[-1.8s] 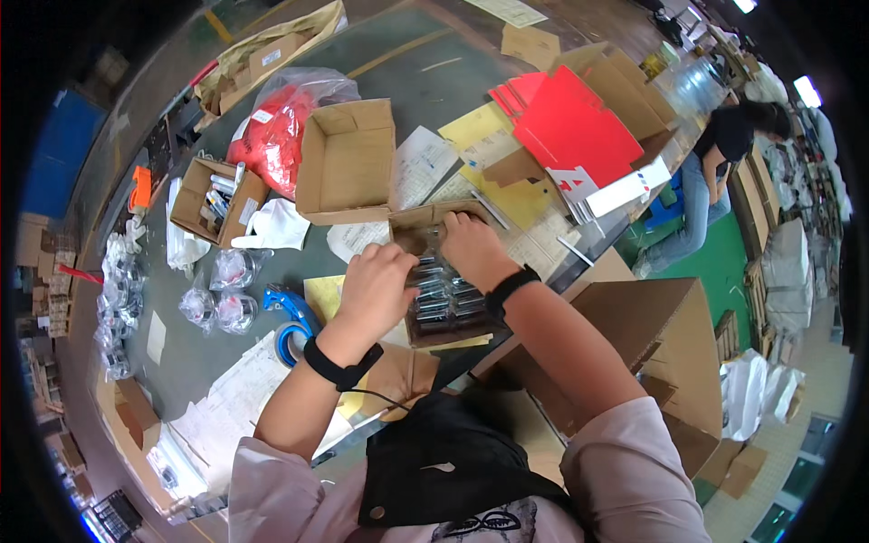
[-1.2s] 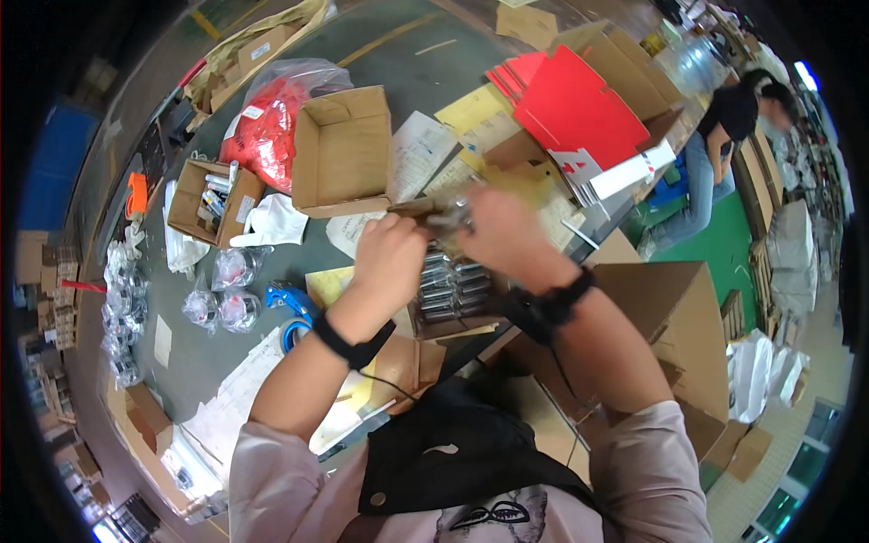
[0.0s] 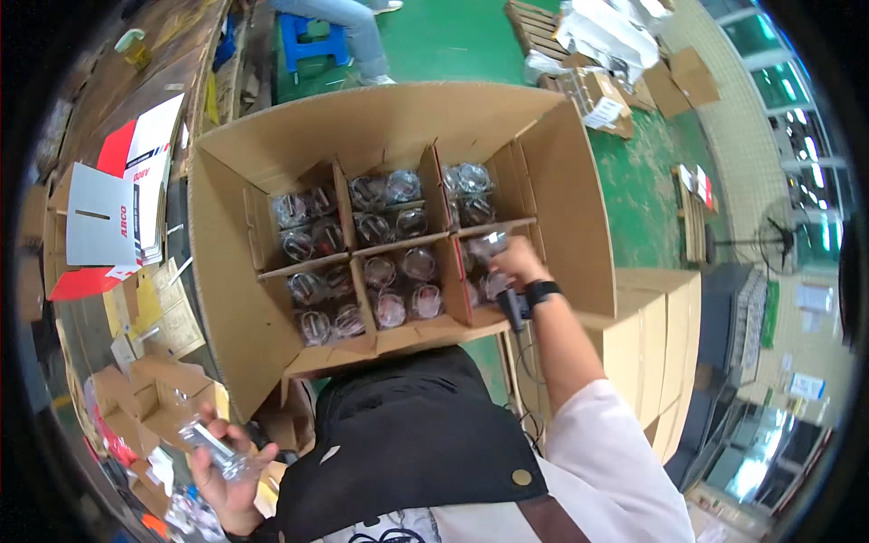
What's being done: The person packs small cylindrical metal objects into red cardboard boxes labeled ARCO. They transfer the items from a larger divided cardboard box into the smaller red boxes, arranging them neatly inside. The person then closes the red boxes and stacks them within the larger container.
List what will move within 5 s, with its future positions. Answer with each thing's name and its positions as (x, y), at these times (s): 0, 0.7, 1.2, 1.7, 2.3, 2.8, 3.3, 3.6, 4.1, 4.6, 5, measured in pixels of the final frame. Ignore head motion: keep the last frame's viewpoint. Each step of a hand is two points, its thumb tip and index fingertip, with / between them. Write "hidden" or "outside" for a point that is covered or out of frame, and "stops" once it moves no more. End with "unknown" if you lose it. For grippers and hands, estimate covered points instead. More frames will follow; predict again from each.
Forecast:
bagged metal pins: (490, 247) (488, 265) hidden hidden hidden hidden hidden hidden hidden hidden hidden
bagged metal pins: (217, 449) (341, 347) (395, 304) hidden hidden hidden hidden hidden hidden hidden hidden
left hand: (201, 448)/(204, 403) (395, 291)/(382, 288) (394, 285)/(391, 285) (388, 282)/(375, 286) (425, 310)/(416, 307) (424, 317)/(408, 320) (421, 312)/(403, 320) (390, 319)/(384, 319) (390, 320)/(383, 322) (354, 400)/(347, 388) (239, 450)/(231, 443)
right hand: (496, 266)/(501, 261) (486, 271)/(489, 265) (484, 259)/(486, 253) (466, 296)/(472, 290) (489, 294)/(496, 289) (502, 290)/(503, 293) (492, 287)/(500, 288) (481, 278)/(485, 278) (486, 283)/(484, 278) (392, 293)/(386, 289) (200, 457)/(194, 455)

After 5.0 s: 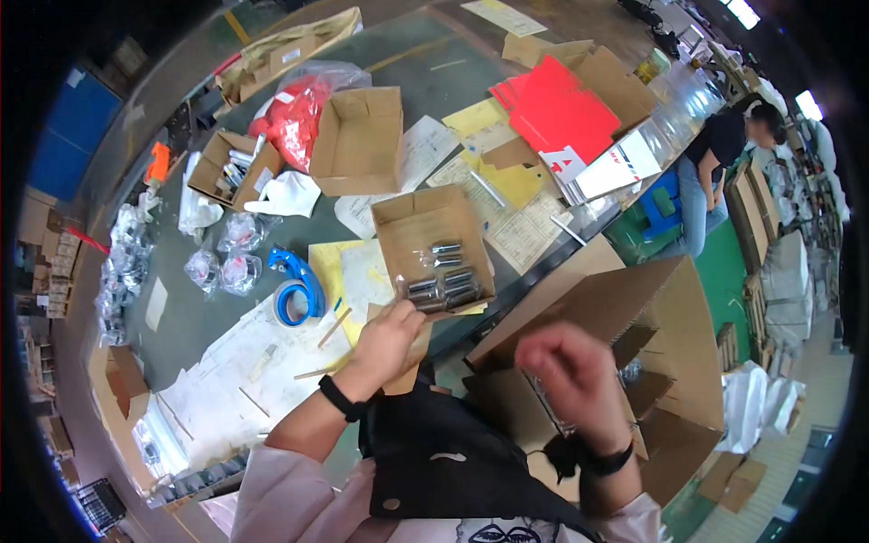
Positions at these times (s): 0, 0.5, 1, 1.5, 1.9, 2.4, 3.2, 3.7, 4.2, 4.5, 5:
small brown cardboard box of metal pins: (433, 252) (409, 286) stops
bagged metal pins: (445, 252) (426, 292) (423, 276) (420, 258) (416, 279) (413, 267) (431, 254) stops
left hand: (411, 331)/(418, 320) (384, 363)/(394, 350) (388, 362)/(397, 350) (387, 361)/(396, 350) (386, 362)/(396, 348) (387, 362)/(397, 348) (386, 361)/(399, 345) (312, 456)/(324, 427) (352, 469)/(358, 440) (357, 479)/(357, 443) (339, 459)/(351, 437)
right hand: (534, 354)/(528, 343) (436, 283)/(428, 265) (432, 265)/(428, 255) (420, 270)/(417, 250) (420, 289)/(410, 267) (406, 297)/(395, 267) (438, 252)/(436, 230) (525, 463)/(510, 430) (518, 477)/(517, 436) (521, 471)/(521, 431) (513, 489)/(514, 447)

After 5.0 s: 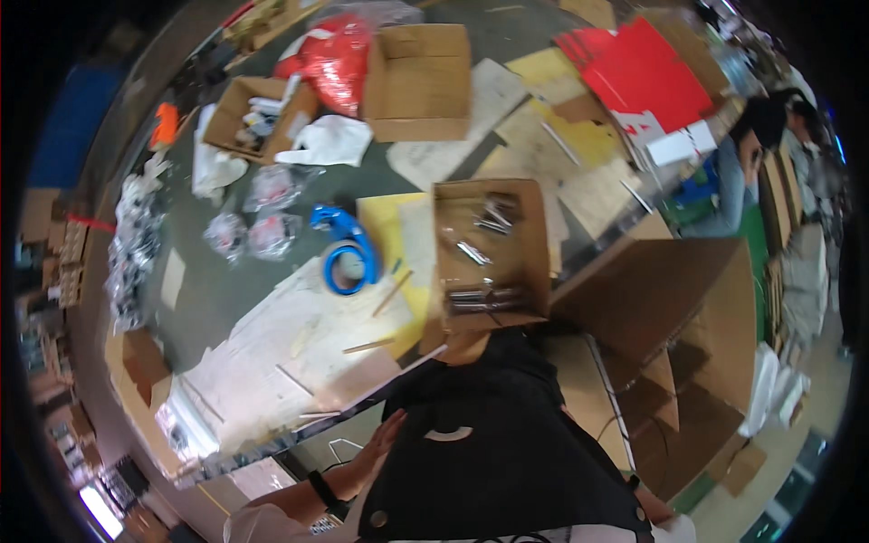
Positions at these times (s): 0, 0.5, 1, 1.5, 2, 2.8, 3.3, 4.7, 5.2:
bagged metal pins: (496, 213) (496, 213) (496, 213) (496, 213) (587, 173) (716, 126) (648, 158) (303, 387) (247, 420)
red and white ARCO box: (654, 72) (654, 72) (654, 72) (654, 72) (654, 72) (685, 95) (578, 90) (558, 87) (558, 87)
right hand: (570, 462)/(573, 420) (548, 456)/(553, 415) (550, 453)/(556, 412) (567, 445)/(559, 412) (495, 220)/(499, 208) (706, 124)/(723, 98) (641, 145)/(645, 126) (284, 306)/(276, 277) (132, 234)/(126, 224)

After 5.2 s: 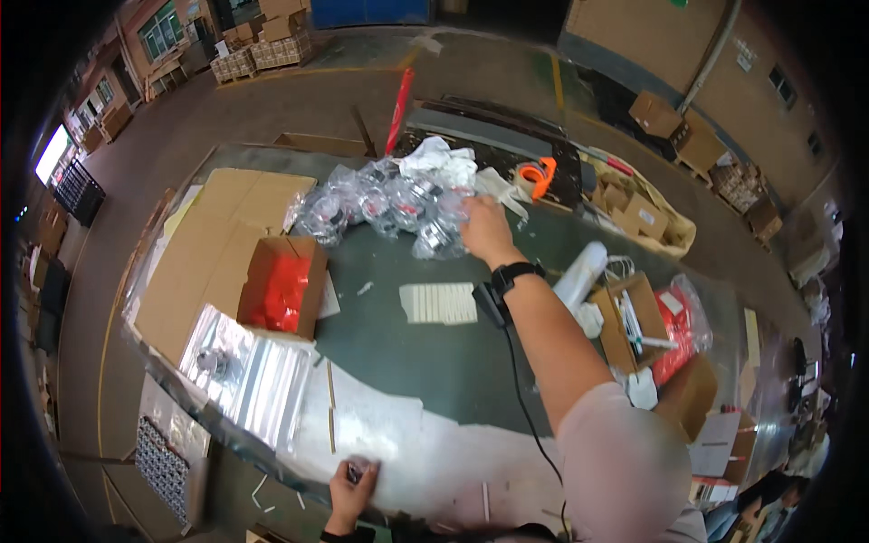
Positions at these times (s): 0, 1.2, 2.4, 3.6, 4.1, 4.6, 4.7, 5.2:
bagged metal pins: (356, 471) (347, 473) hidden hidden hidden (773, 450) (781, 448) (692, 425)
bagged round metal part: (456, 206) (445, 292) (689, 427) (711, 457) stops
left hand: (373, 467)/(365, 471) (365, 470)/(359, 473) (461, 507)/(446, 518) (721, 444)/(714, 438) (730, 464)/(720, 451) (710, 461)/(705, 446) (692, 466)/(684, 448) (590, 473)/(569, 457)
right hand: (464, 223)/(465, 205) (463, 340)/(464, 312) (669, 452)/(669, 438) (722, 482)/(724, 469) (698, 451)/(697, 439) (760, 479)/(759, 458) (776, 461)/(765, 462) (692, 432)/(690, 436)

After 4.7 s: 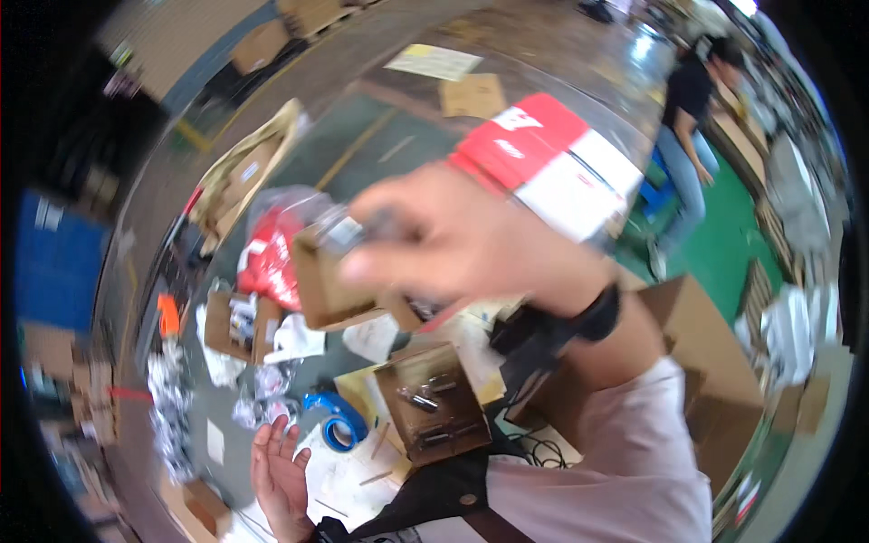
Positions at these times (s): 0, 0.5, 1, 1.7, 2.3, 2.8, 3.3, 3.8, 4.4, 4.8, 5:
bagged metal pins: (353, 231) (417, 254) hidden hidden hidden hidden hidden hidden hidden hidden hidden
left hand: (255, 453)/(264, 426) (281, 478)/(291, 464) (282, 458)/(291, 449) (286, 499)/(291, 490) (420, 530)/(432, 522) (599, 460)/(608, 441) (626, 498)/(635, 493) (642, 463)/(639, 459) (632, 511)/(646, 482) (637, 474)/(636, 455) (639, 481)/(642, 460)
right hand: (360, 273)/(392, 268) (424, 258)/(435, 259) (435, 296)/(444, 290) (414, 280)/(439, 275) outside (635, 490)/(661, 477) (641, 457)/(634, 466) (690, 471)/(694, 463) (651, 490)/(654, 480) (678, 462)/(688, 447) (673, 457)/(694, 437)

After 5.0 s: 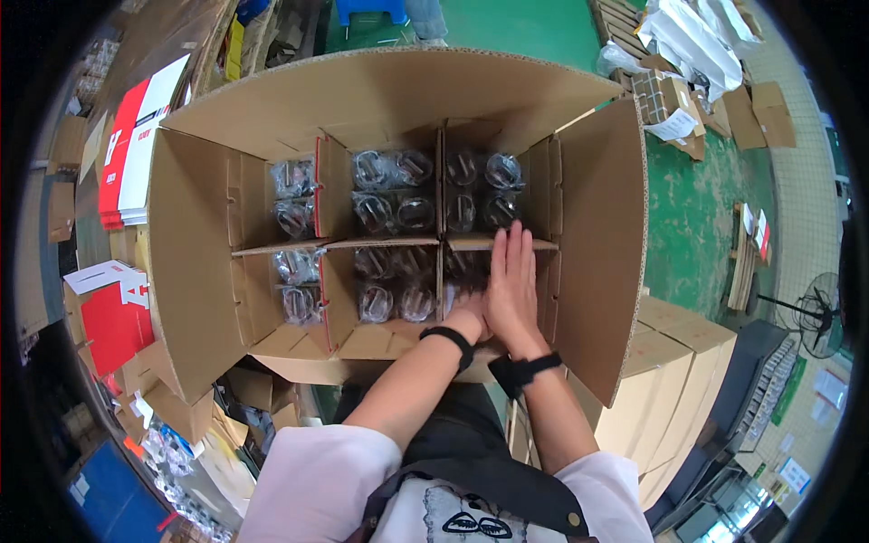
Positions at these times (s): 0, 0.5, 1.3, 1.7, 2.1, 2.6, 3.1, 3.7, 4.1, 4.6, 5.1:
left hand: (501, 323)/(496, 290) (486, 345)/(491, 302) (489, 326)/(486, 286) (476, 326)/(477, 296) (477, 271)/(507, 289) (448, 373)/(454, 369) (489, 324)/(476, 292) (494, 285)/(468, 260) (354, 407)/(349, 404) (396, 299)/(390, 293) (416, 335)/(406, 314)
right hand: (498, 277)/(503, 232) (499, 247)/(499, 229) (500, 287)/(493, 268) (542, 295)/(558, 267) (493, 289)/(527, 272) (481, 296)/(513, 262) (489, 287)/(483, 284) (527, 354)/(515, 345) (368, 373)/(376, 341) (408, 260)/(402, 242) (410, 269)/(411, 260)

